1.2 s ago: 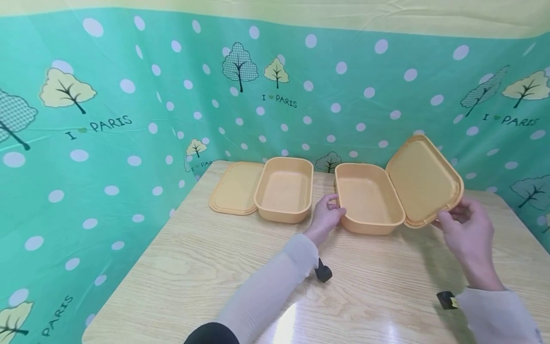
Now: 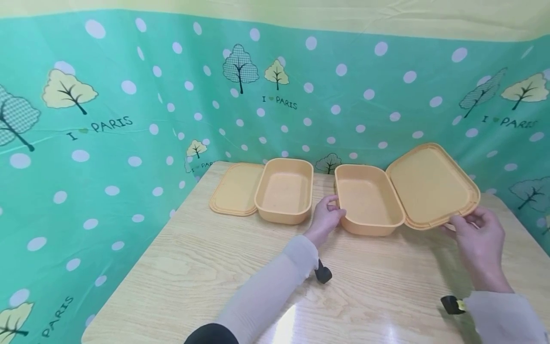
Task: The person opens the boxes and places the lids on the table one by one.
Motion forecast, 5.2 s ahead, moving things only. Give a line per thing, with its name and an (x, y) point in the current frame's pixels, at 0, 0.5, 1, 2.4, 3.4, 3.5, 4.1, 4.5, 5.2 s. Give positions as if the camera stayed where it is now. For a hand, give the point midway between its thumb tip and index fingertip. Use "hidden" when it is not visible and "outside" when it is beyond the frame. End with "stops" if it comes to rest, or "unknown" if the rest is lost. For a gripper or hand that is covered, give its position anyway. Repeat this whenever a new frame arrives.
orange plastic box lid: (432, 186) (433, 188) (435, 191) (435, 197) (437, 201) (437, 202) (436, 204) stops
right hand: (454, 210) (455, 211) (457, 217) (456, 225) (461, 226) (462, 226) (464, 226) (469, 229) (477, 234)

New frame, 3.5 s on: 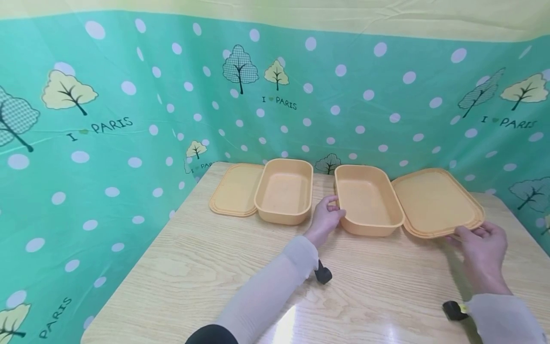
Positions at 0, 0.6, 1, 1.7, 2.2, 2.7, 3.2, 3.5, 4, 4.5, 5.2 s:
orange plastic box lid: (437, 203) (436, 204) (437, 206) (437, 208) (437, 209) (435, 211) (433, 212) (433, 213) (431, 213) stops
right hand: (461, 226) (464, 226) (469, 229) (477, 234) (480, 236) (474, 233) (479, 236) (479, 236) (475, 235) stops

